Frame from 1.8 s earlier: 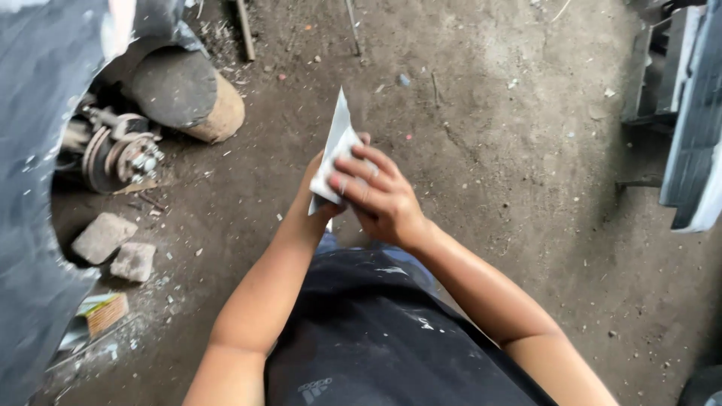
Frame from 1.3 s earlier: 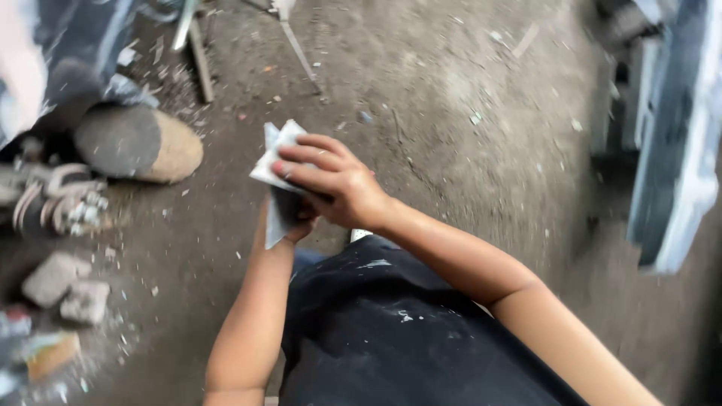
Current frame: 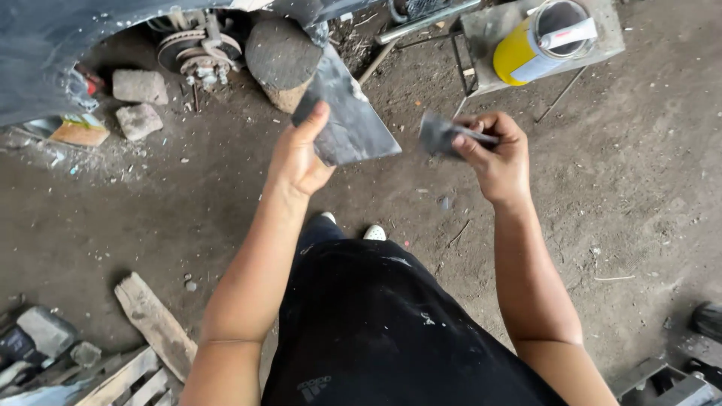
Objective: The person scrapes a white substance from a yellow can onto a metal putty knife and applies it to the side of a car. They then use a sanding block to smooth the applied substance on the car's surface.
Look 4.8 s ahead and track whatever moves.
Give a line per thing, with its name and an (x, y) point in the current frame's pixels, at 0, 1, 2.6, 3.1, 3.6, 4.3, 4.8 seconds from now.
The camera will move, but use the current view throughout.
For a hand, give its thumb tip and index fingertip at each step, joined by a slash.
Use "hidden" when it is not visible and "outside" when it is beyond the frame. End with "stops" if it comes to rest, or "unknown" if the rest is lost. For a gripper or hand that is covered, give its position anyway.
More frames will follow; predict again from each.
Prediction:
wide metal putty scraper: (344, 115) outside outside outside outside outside outside
metal putty spreader: (447, 135) (242, 70) outside outside hidden hidden outside
left hand: (320, 108)/(333, 100) outside outside outside outside outside outside
right hand: (451, 141)/(469, 131) (249, 88)/(242, 53) outside outside unknown

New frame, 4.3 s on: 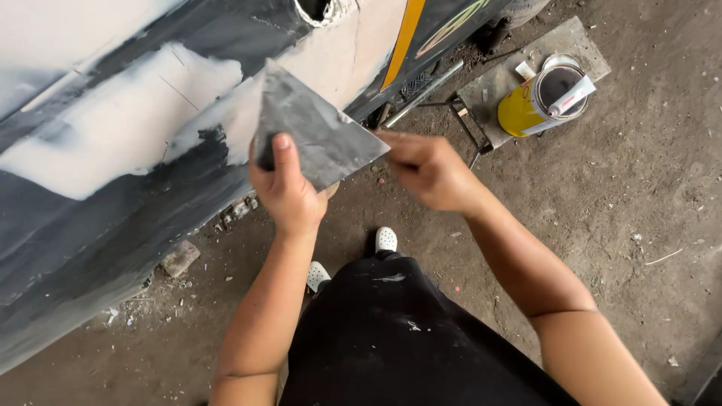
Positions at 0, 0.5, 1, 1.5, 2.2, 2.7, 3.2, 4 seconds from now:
wide metal putty scraper: (310, 130) (290, 139) (271, 162) (286, 160) (311, 146) (293, 150) (302, 173) (294, 182)
metal putty spreader: hidden (354, 117) (367, 36) outside (386, 148) (402, 105) outside outside
left hand: (283, 134)/(283, 116) (277, 159)/(264, 135) (259, 174)/(254, 157) (276, 172)/(273, 155) (285, 148)/(290, 134) (282, 170)/(275, 146) (292, 186)/(285, 169) (280, 196)/(278, 179)
right hand: (395, 166)/(368, 141) (384, 129)/(354, 124) (376, 39)/outside (405, 9)/outside (395, 188)/(373, 156) (390, 150)/(369, 139) outside outside

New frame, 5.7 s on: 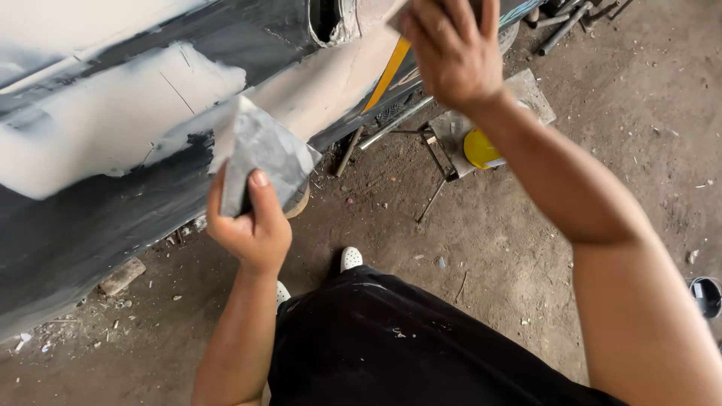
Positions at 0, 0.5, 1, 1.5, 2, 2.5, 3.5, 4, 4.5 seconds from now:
wide metal putty scraper: (267, 156) (281, 162) (276, 182) (288, 168) (322, 161) (289, 146) (290, 148) (296, 162) (295, 173)
metal putty spreader: (406, 19) (385, 61) (359, 112) (328, 172) (386, 136) (373, 125) (388, 61) (394, 33) hidden
left hand: (258, 176)/(240, 159) (270, 175)/(264, 160) (263, 194)/(257, 176) (269, 170)/(269, 154) (307, 166)/(304, 148) (283, 165)/(274, 144) (279, 158)/(272, 139) (285, 169)/(279, 150) (282, 184)/(277, 164)

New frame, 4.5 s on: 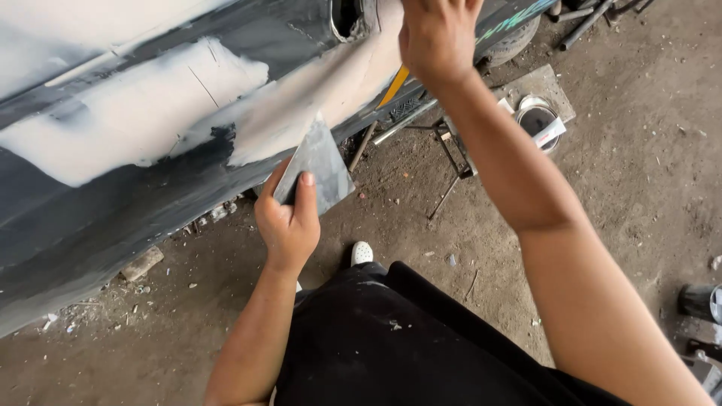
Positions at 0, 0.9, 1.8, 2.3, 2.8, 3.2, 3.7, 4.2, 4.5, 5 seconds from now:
wide metal putty scraper: (317, 169) (313, 187) (294, 185) (289, 185) (295, 168) (286, 173) (301, 164) (320, 169) (270, 164) (252, 171)
metal putty spreader: hidden hidden (390, 43) (422, 40) (414, 38) (407, 37) (360, 183) (367, 184) (427, 60) (419, 25)
left hand: (304, 179)/(300, 160) (290, 201)/(288, 178) (284, 200)/(273, 184) (281, 201)/(272, 183) (287, 181)/(282, 164) (277, 187)/(270, 168) (283, 171)/(279, 150) (307, 184)/(303, 160) (262, 189)/(247, 168) (242, 189)/(226, 171)
right hand: (411, 18)/outside (402, 223)/(380, 195) (388, 59)/(394, 21) (420, 49)/(416, 19) unknown

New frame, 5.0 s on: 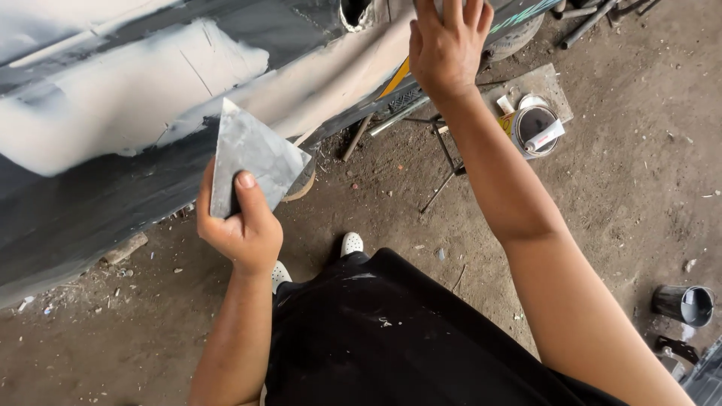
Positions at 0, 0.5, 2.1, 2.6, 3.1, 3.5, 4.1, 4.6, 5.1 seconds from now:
wide metal putty scraper: (256, 157) (267, 163) (309, 141) (301, 151) (294, 164) (298, 174) (265, 160) (330, 182) (294, 254)
metal putty spreader: (438, 6) (435, 4) (446, 51) (436, 40) (427, 30) (420, 23) (347, 209) (349, 214) (327, 244)
left hand: (245, 176)/(227, 156) (255, 177)/(245, 156) (296, 163)/(287, 137) (287, 166)/(278, 146) (282, 176)/(277, 156) (283, 184)/(280, 164) (237, 190)/(208, 145) (314, 206)/(311, 174) (283, 267)/(286, 236)
right hand: (422, 25)/outside (418, 23)/outside (422, 92)/(423, 61) outside outside (398, 54)/(409, 16) (370, 234)/(356, 202) (357, 239)/(334, 226) (345, 272)/(314, 282)

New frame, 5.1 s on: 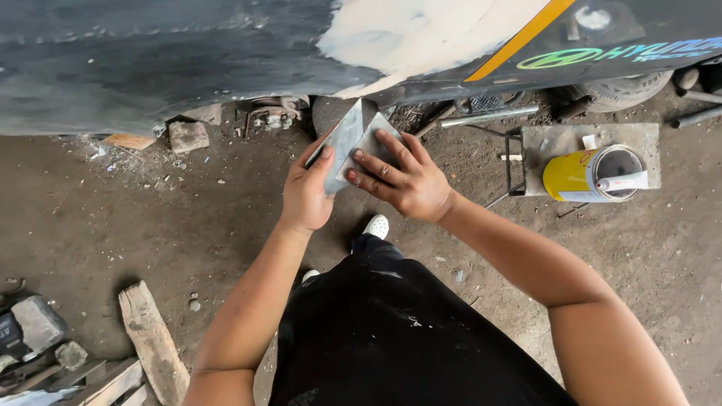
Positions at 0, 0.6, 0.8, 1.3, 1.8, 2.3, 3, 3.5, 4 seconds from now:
wide metal putty scraper: (341, 147) (232, 243) (251, 246) (240, 274) (203, 251) (238, 273) (267, 339) (239, 315) (275, 284)
metal putty spreader: (373, 147) (247, 300) (259, 269) (264, 275) (245, 297) (209, 332) (229, 311) (266, 331) (281, 281)
left hand: (327, 150)/(340, 130) (218, 247)/(220, 216) (245, 265)/(250, 235) (245, 289)/(241, 254) (179, 276)/(187, 250) (226, 257)/(264, 254) (275, 307)/(297, 311) (219, 285)/(249, 289) (233, 288)/(250, 270)
right hand: (377, 183)/(348, 174) (257, 308)/(237, 286) (258, 284)/(255, 257) (262, 288)/(259, 262) (249, 308)/(252, 272) (239, 359)/(198, 361) (243, 307)/(271, 269) (264, 332)/(269, 283) (293, 302)/(320, 249)

